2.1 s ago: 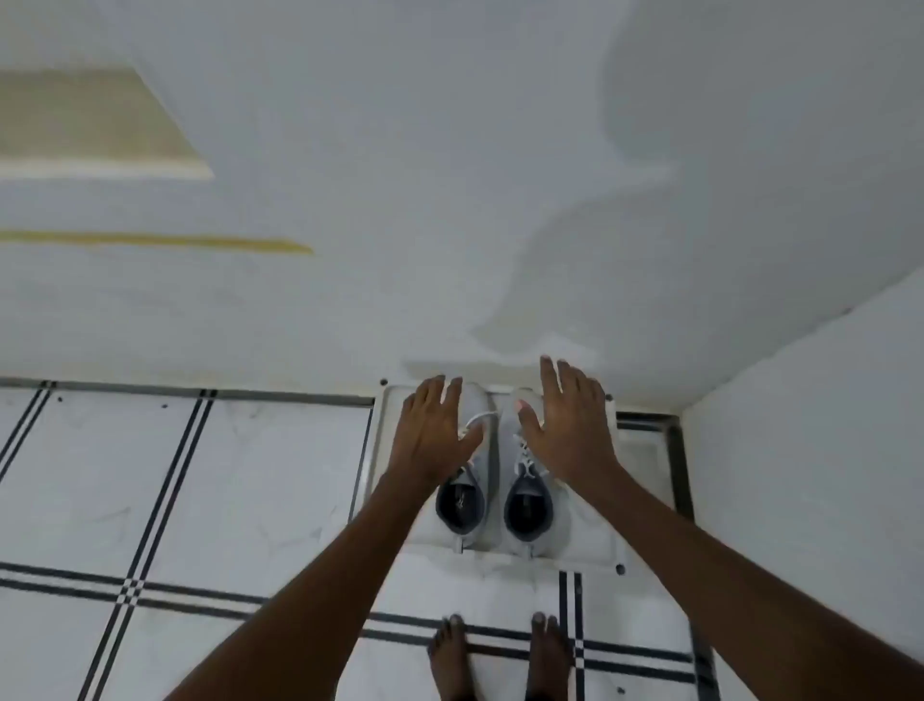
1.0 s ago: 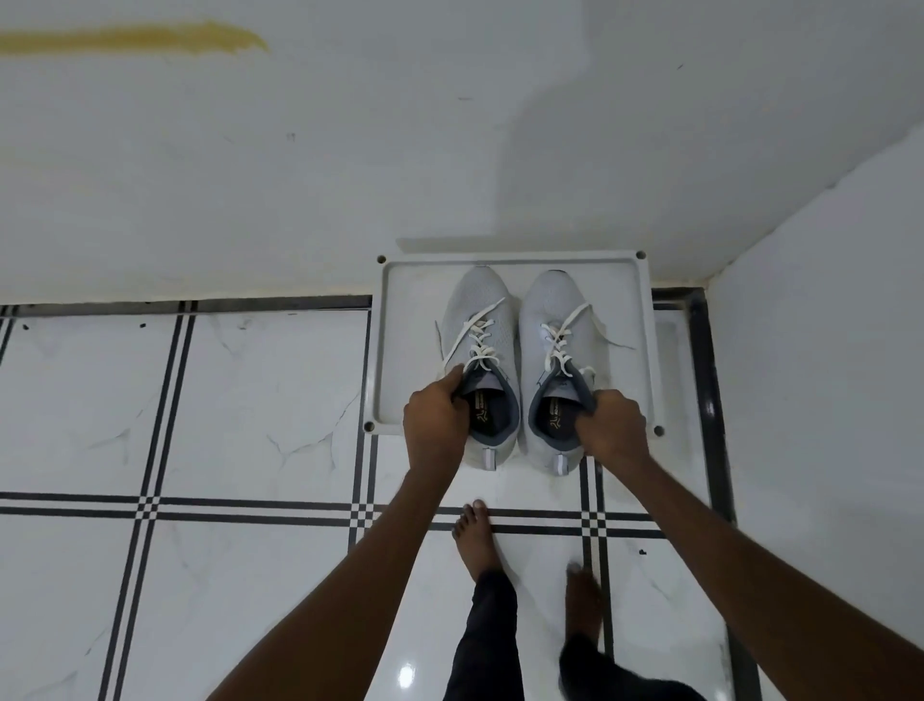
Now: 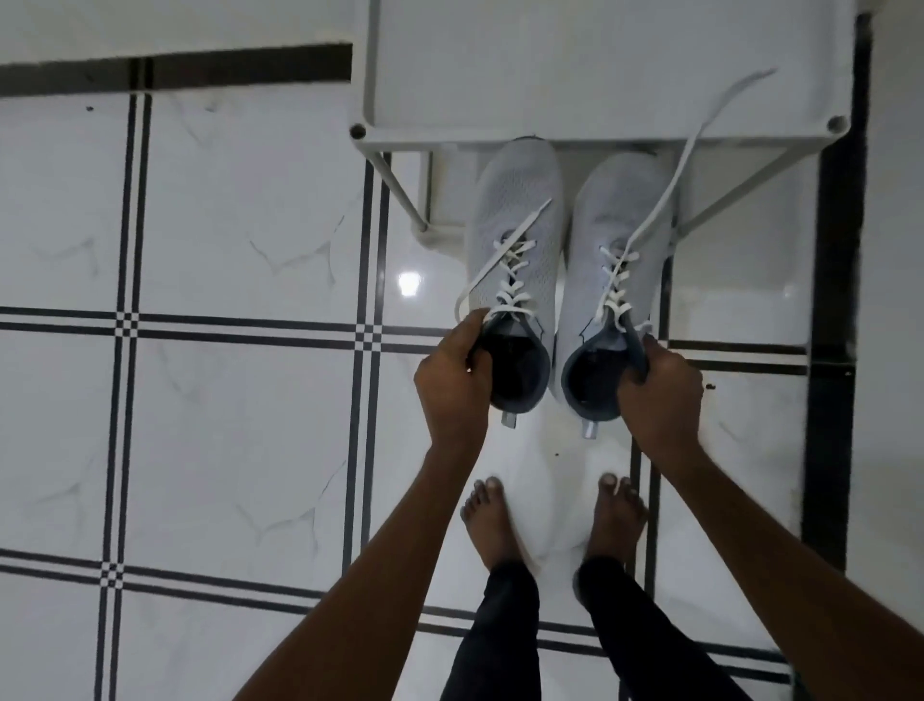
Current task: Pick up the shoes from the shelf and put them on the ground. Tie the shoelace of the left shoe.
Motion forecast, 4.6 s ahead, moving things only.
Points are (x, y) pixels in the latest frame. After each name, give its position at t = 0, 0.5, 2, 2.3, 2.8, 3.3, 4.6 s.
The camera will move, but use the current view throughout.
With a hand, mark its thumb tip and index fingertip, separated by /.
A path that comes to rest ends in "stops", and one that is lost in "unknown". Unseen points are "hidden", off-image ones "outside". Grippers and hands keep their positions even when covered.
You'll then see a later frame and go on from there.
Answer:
gray sneaker with white laces: (513, 282) (494, 338) (454, 324) (456, 323) (454, 323) (452, 325) (447, 334)
gray sneaker with white laces: (611, 289) (557, 341) (533, 335) stops
left hand: (476, 355)/(482, 310) (469, 371)/(477, 346) (435, 309)/(425, 319) (452, 328)/(449, 313) (439, 328)/(440, 324) (415, 320)/(406, 323) (433, 302)/(428, 306)
right hand: (645, 373)/(635, 353) (584, 389)/(580, 388) (463, 300)/(463, 309) (490, 283)/(487, 291) (474, 320)/(470, 322) (492, 312)/(489, 301) (444, 302)/(433, 303)

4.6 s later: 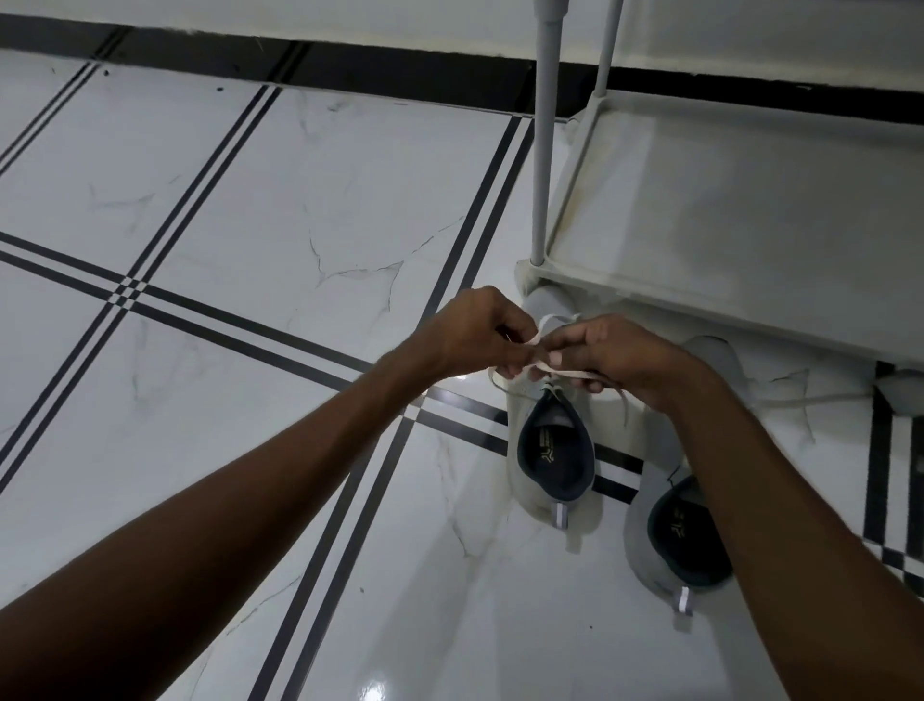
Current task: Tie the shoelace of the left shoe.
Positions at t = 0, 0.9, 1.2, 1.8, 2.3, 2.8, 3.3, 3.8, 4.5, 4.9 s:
gray sneaker with white laces: (550, 409) (551, 402) (551, 405) (550, 406) (548, 403) (540, 412) (537, 414) (534, 417) (537, 416) (542, 409)
left hand: (536, 351)/(524, 357) (509, 380)/(483, 352) (539, 403)/(532, 393) (538, 405)/(539, 389) (496, 407)/(504, 409) (475, 400)/(479, 411) (543, 359)/(540, 370) (538, 378)/(539, 379) (536, 386)/(541, 381) (505, 405)/(501, 404)
right hand: (551, 359)/(532, 355) (634, 382)/(630, 354) (580, 395)/(563, 384) (574, 394)/(570, 391) (603, 405)/(592, 408) (598, 425)/(595, 424) (551, 370)/(547, 372) (559, 375)/(538, 355) (563, 381)/(549, 377) (598, 392)/(593, 392)

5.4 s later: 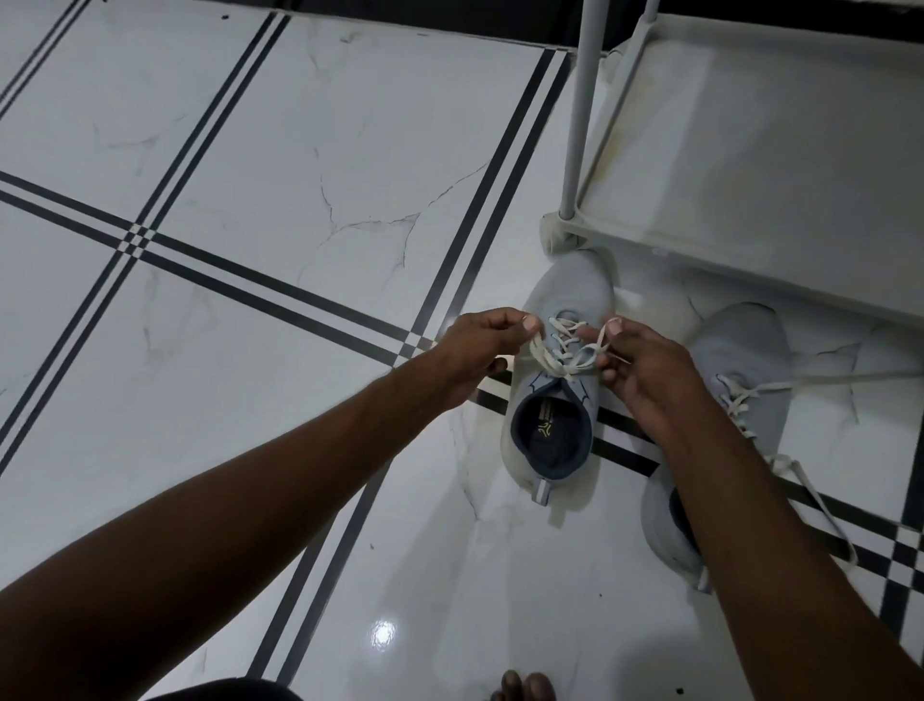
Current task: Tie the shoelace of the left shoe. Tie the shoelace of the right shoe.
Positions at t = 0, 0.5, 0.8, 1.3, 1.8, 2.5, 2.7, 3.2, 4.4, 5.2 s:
gray sneaker with white laces: (728, 431) (728, 431) (728, 431) (728, 431) (735, 440) (733, 442) (736, 442) (728, 435) (751, 439) (746, 438)
left hand: (534, 325)/(540, 338) (527, 347)/(525, 368) (520, 396)/(517, 404) (511, 314)/(518, 319) (695, 427)/(715, 409) (675, 427)/(700, 417) (688, 425)/(681, 422) (632, 410)/(627, 425) (755, 426)/(764, 423) (744, 401)/(746, 396)
right hand: (608, 326)/(598, 324) (600, 350)/(609, 344) (601, 359)/(602, 354) (584, 323)/(580, 350) (755, 413)/(753, 411) (756, 471)/(765, 470) (762, 473)/(766, 472) (823, 479)/(821, 473) (803, 333)/(795, 338) (746, 413)/(724, 407)

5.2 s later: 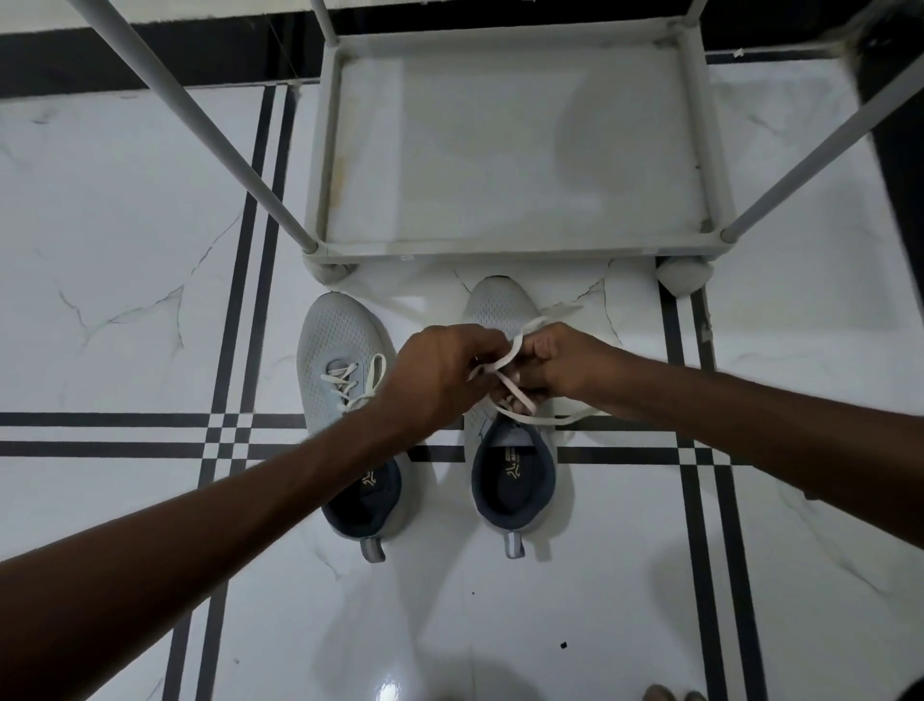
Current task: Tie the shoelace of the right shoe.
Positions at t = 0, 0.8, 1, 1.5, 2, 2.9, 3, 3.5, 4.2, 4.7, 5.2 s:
left hand: (497, 375)/(498, 370) (477, 368)/(484, 365) (470, 373)/(483, 367) (423, 369)/(436, 385) (475, 419)/(481, 413) (457, 391)/(461, 398) (463, 384)/(472, 384) (488, 357)/(496, 357) (505, 366)/(502, 382) (506, 372)/(498, 384) (496, 386)/(494, 382)
right hand: (511, 382)/(492, 384) (559, 371)/(536, 347) (535, 397)/(519, 395) (598, 403)/(587, 415) (542, 403)/(530, 404) (548, 401)/(546, 409) (541, 393)/(532, 398) (518, 374)/(494, 359) (502, 376)/(491, 357) (513, 382)/(507, 382) (527, 379)/(519, 385)

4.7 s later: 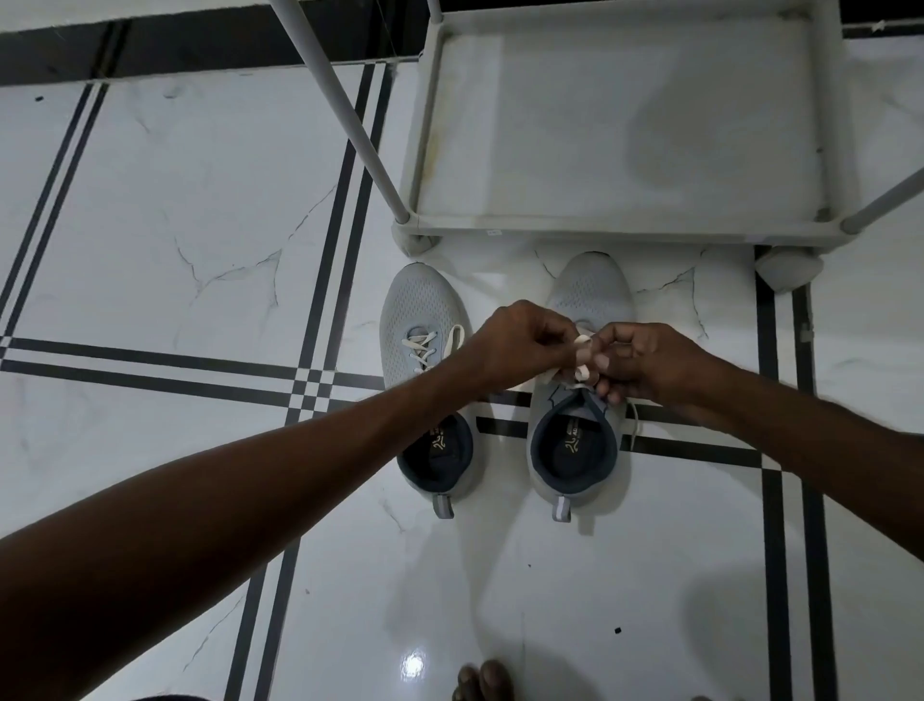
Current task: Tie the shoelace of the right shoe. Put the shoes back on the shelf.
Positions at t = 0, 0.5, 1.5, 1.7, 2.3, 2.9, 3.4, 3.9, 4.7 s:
gray sneaker with white laces: (427, 373) (427, 373) (427, 373) (427, 373) (427, 373) (430, 388) (442, 375) (131, 224) hidden
gray sneaker with white laces: (582, 383) (584, 385) (579, 375) (577, 373) (570, 378) (566, 377) (541, 376) (577, 321) hidden
left hand: (589, 351)/(578, 362) (574, 365)/(573, 361) (549, 342)/(574, 354) (544, 340)/(553, 363) (547, 371)/(545, 400) (424, 467)/(395, 403) (429, 443)/(424, 392) (259, 494)/(290, 336) unknown
right hand: (592, 363)/(585, 363) (606, 361)/(597, 367) (605, 322)/(588, 320) (601, 324)/(606, 332) (580, 327)/(585, 342) (550, 424)/(604, 368) (558, 432)/(573, 389) (647, 449)/(630, 325) unknown

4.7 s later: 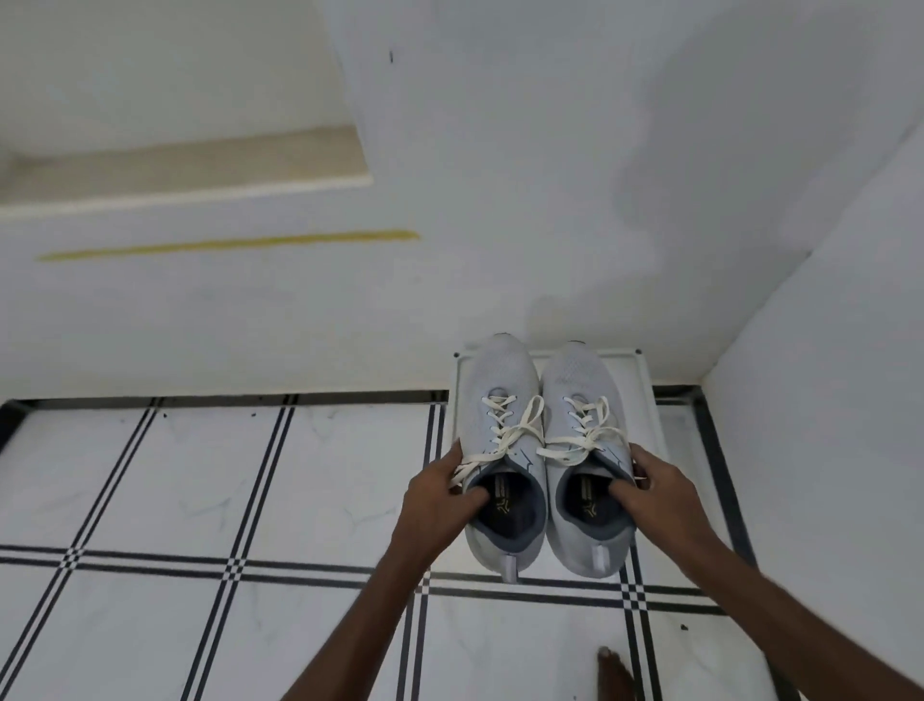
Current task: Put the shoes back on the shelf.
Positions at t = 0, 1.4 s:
gray sneaker with white laces: (504, 451) (531, 390)
gray sneaker with white laces: (586, 455) (575, 401)
left hand: (483, 494)/(489, 448) (522, 416)/(511, 399)
right hand: (611, 486)/(603, 462) (587, 422)/(590, 405)

